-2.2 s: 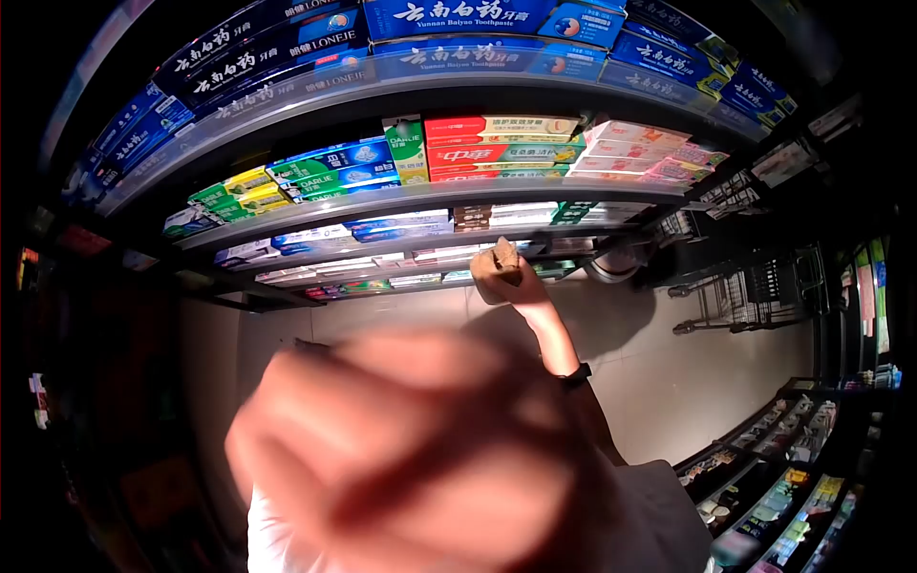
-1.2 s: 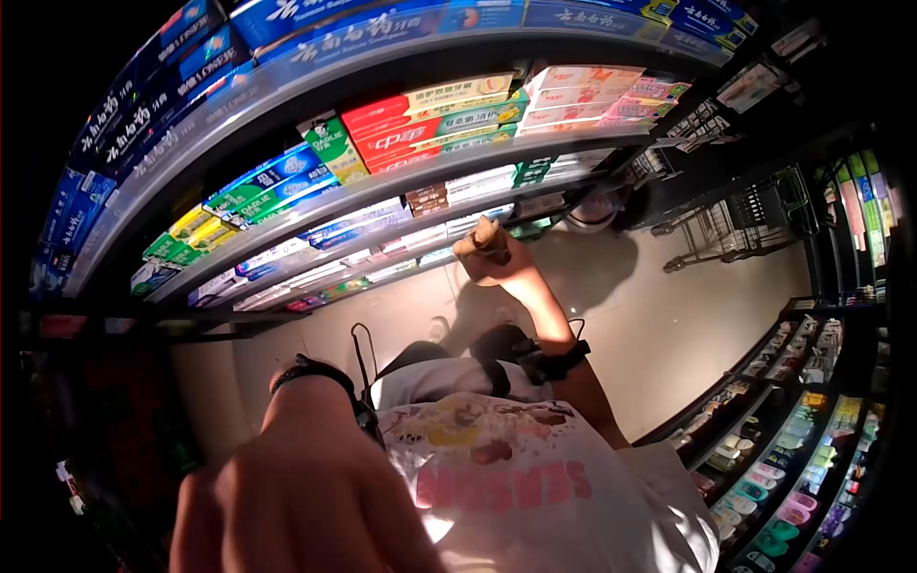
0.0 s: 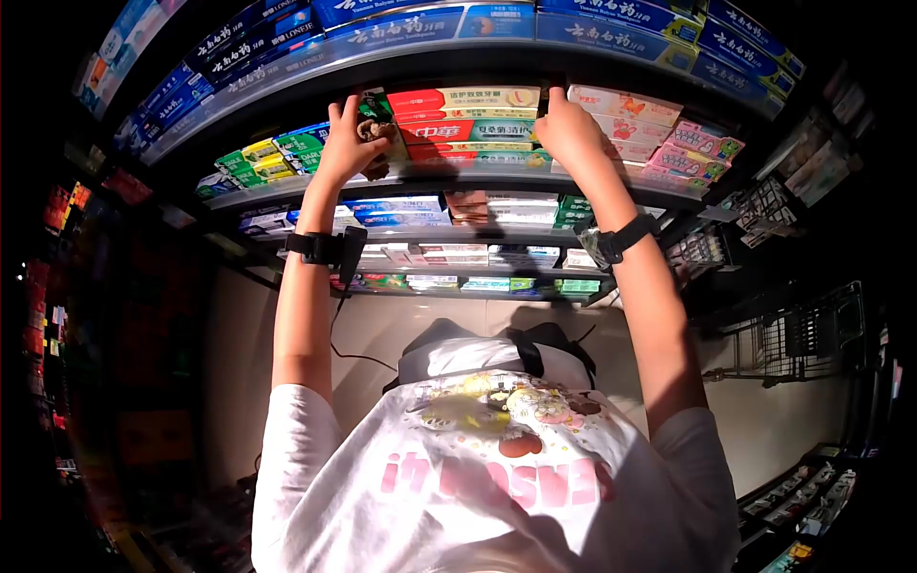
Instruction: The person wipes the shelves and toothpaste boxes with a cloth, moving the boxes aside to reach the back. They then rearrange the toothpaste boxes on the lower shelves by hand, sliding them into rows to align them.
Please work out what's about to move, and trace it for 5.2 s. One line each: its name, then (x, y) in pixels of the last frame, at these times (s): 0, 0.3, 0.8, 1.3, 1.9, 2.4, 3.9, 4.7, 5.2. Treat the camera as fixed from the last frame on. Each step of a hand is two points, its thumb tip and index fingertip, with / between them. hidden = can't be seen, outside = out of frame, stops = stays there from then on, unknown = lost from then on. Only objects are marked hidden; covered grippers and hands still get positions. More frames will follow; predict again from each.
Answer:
brown cloth: (375, 143) (377, 142) (414, 158) (416, 159) (409, 154) (421, 161) (532, 187) (638, 145) (744, 111)
left hand: (383, 136)/(359, 85) (391, 134)/(362, 84) (426, 154)/(390, 107) (425, 146)/(392, 110) (418, 136)/(394, 107) (432, 147)/(398, 112) (550, 190)/(536, 114) (665, 147)/(647, 121) (679, 154)/(683, 118)
right hand: (544, 116)/(557, 93) (542, 116)/(557, 92) (520, 136)/(546, 93) (518, 135)/(543, 104) (514, 125)/(542, 103) (507, 139)/(547, 105) (627, 142)/(671, 119) (628, 185)/(643, 137) (743, 114)/(754, 104)

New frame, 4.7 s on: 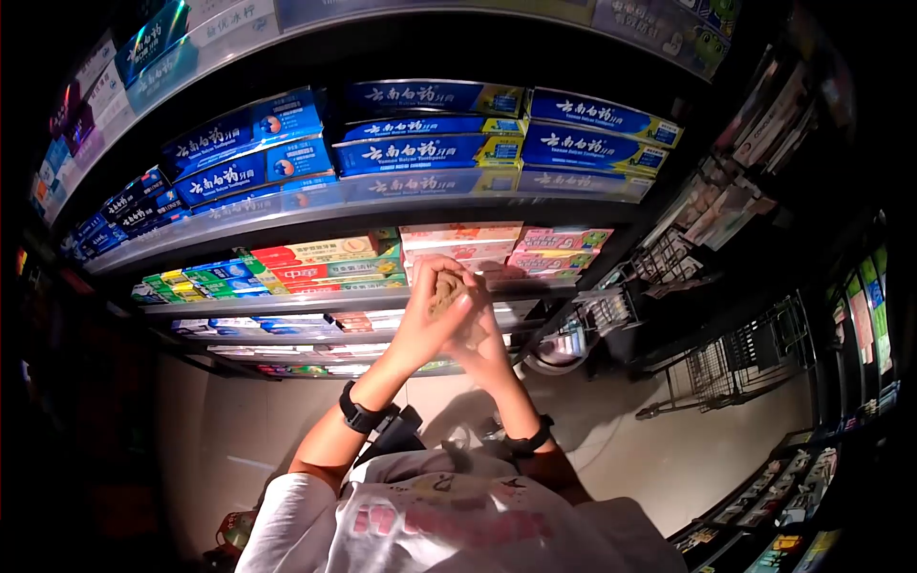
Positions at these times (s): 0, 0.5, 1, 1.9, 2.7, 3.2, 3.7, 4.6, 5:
brown cloth: (449, 294) (591, 212) (575, 216) (502, 266) (539, 274) (494, 308) (481, 322) (471, 323) (490, 336)
left hand: (470, 297)/(458, 266) (490, 297)/(495, 257) (449, 277)/(457, 235) (443, 273)/(454, 245) (518, 301)/(520, 280) (494, 264)/(462, 286) (418, 289)/(430, 278) (415, 341)/(423, 307) (427, 341)/(434, 327)
right hand: (440, 334)/(462, 277) (589, 217)/(606, 199) (576, 214)/(589, 198) (520, 290)/(521, 241) (555, 240)/(541, 221) (576, 332)/(500, 288) (544, 311)/(529, 302) (549, 321)/(555, 285) (545, 324)/(546, 302)

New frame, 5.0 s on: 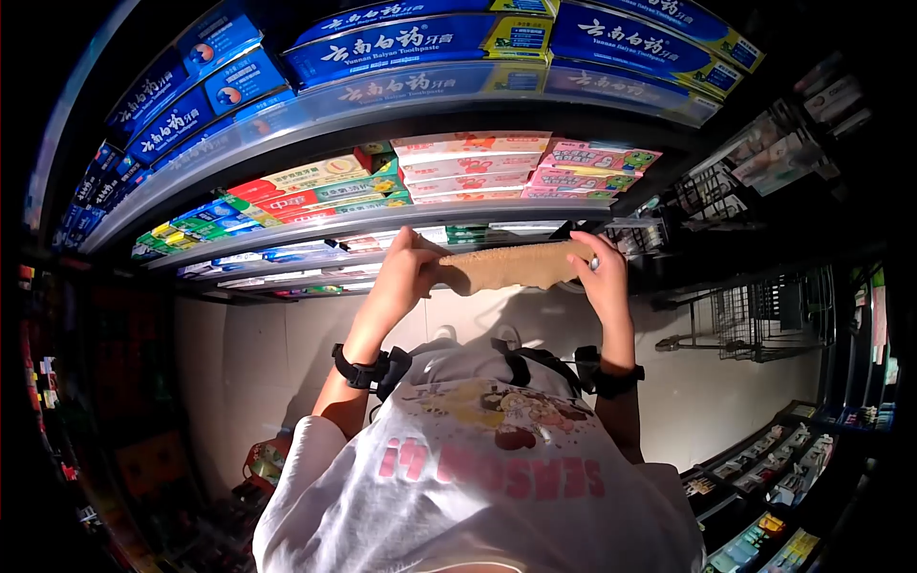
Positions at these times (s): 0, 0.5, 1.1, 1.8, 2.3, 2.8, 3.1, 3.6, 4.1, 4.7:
brown cloth: (509, 266) (527, 263) (561, 235) (700, 158) (689, 141) (549, 110) (681, 142) (329, 132) (402, 128) (195, 183)
left hand: (434, 271)/(443, 254) (463, 226)/(452, 242) (538, 232)/(537, 179) (673, 169)/(704, 141) (661, 155)/(677, 129) (532, 152)/(540, 113) (653, 176)/(663, 144) (335, 169)/(307, 126) (385, 166)/(375, 125) (201, 198)/(182, 181)
right hand: (573, 255)/(576, 230) (596, 231)/(594, 237) (567, 233)/(571, 208) (710, 150)/(738, 145) (687, 165)/(703, 127) (561, 158)/(566, 101) (687, 164)/(687, 127) (350, 164)/(339, 113) (428, 147)/(423, 103) (212, 205)/(195, 177)

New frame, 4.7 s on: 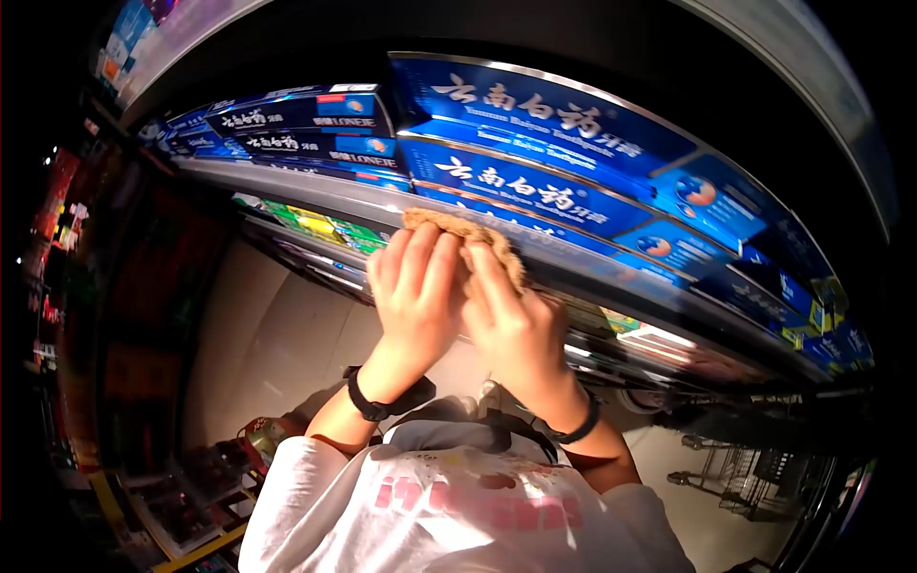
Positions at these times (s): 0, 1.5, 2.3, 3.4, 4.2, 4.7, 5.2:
brown cloth: (466, 244) (245, 189) (187, 177) (183, 184) (206, 217) (161, 193) (162, 169)
left hand: (457, 261)/(445, 227) (245, 212)/(239, 185) (187, 191)/(187, 174) (179, 190)/(173, 171) (205, 218)/(198, 207) (135, 163)/(125, 152) (144, 143)/(132, 132)
right hand: (483, 288)/(478, 242) (247, 207)/(248, 176) (187, 192)/(185, 170) (194, 198)/(188, 174) (214, 223)/(211, 204) (159, 185)/(166, 127) (144, 149)/(181, 103)

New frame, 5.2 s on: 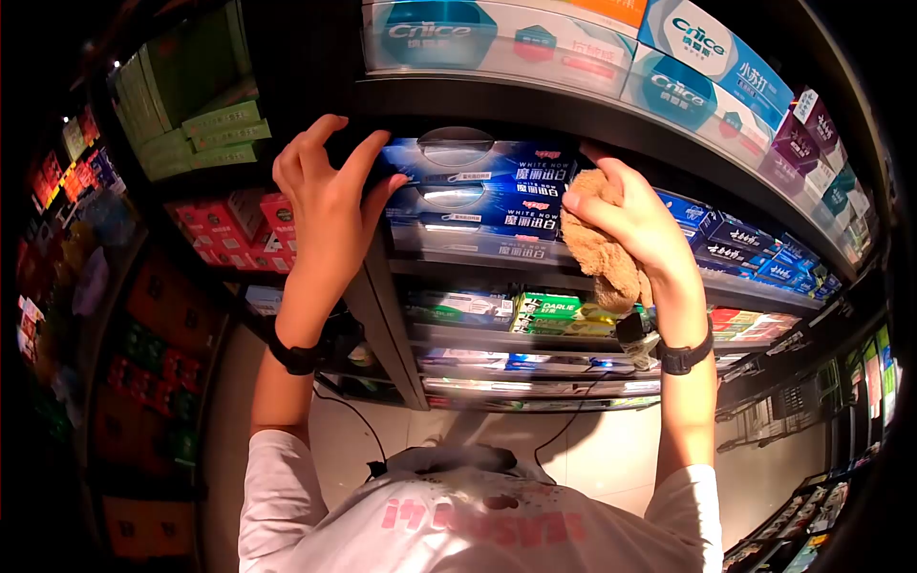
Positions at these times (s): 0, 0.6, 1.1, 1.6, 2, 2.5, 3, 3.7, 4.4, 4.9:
brown cloth: (602, 244) (606, 247) (658, 256) (627, 249) (619, 255) (650, 263) (699, 282) (708, 285) (706, 284) (702, 280)
blue White Now toothpaste box: (477, 159) (483, 165) (495, 159) (490, 155) (489, 163) (490, 165) (409, 153) stops
blue Yunnan Baiyao toothpaste box with green emblem: (676, 208) (676, 208) (676, 208) (676, 208) (676, 208) (676, 208) (654, 205) stops
left hand: (390, 172)/(383, 130) (421, 186)/(431, 133) (528, 187)/(506, 130) (519, 167)/(476, 140) (514, 169)/(492, 134) (507, 177)/(496, 129) (607, 250)/(644, 192) (602, 222)/(629, 173) (617, 190)/(590, 154) (610, 188)/(609, 149)
right hand: (564, 192)/(579, 150) (575, 216)/(592, 155) (636, 237)/(660, 171) (573, 184)/(573, 197) (576, 202)/(565, 182) (629, 255)/(649, 171) (686, 264)/(703, 200) (697, 266)/(713, 203) (694, 269)/(705, 202) (691, 262)/(711, 199)

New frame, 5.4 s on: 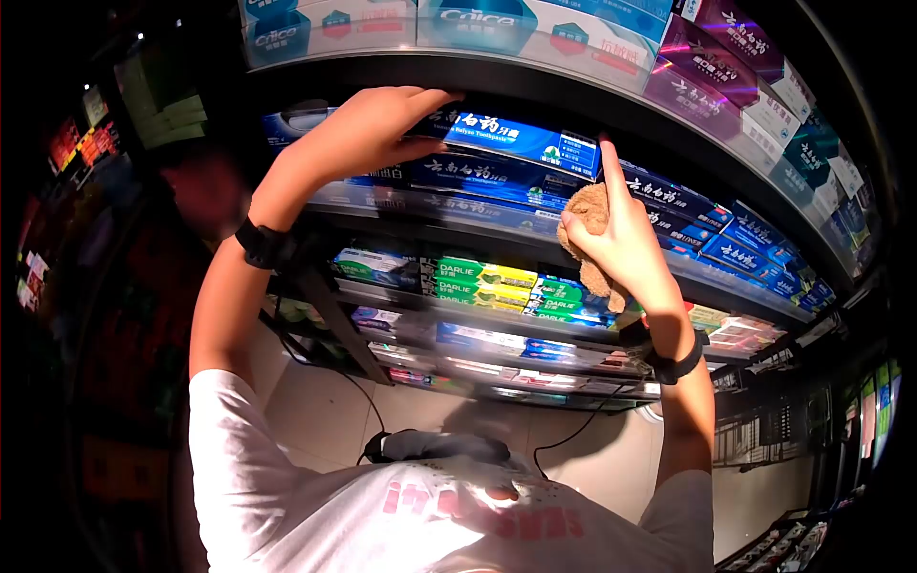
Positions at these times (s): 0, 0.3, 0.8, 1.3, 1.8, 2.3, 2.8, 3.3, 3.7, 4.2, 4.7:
brown cloth: (590, 239) (583, 240) (574, 230) (565, 246) (566, 257) (568, 258) (712, 263) (720, 262) (720, 265) (737, 272) (783, 308)
blue Yunnan Baiyao toothpaste box with green emblem: (504, 138) (508, 128) (503, 141) (521, 145) (517, 143) (518, 143) (444, 133) stops
dark navy Loneje toothpaste box: (671, 198) (671, 198) (671, 198) (671, 198) (671, 198) (671, 198) (663, 193) (667, 193) (672, 196) (696, 204) (666, 190)
left hand: (434, 141)/(453, 88) (437, 136)/(450, 89) (445, 145)/(456, 101) (531, 168)/(535, 105) (530, 179)/(530, 115) (551, 174)/(562, 105) (627, 183)/(622, 141) (629, 194)/(632, 139) (640, 210)/(652, 146) (663, 217)/(688, 152) (735, 238)/(721, 187)
right hand: (566, 215)/(603, 139) (558, 216)/(612, 137) (551, 205)/(594, 132) (542, 230)/(544, 172) (542, 239)/(544, 199) (548, 241)/(547, 205) (705, 234)/(729, 199) (711, 225)/(727, 203) (711, 229)/(725, 210) (724, 246)/(744, 206) (784, 276)/(788, 256)

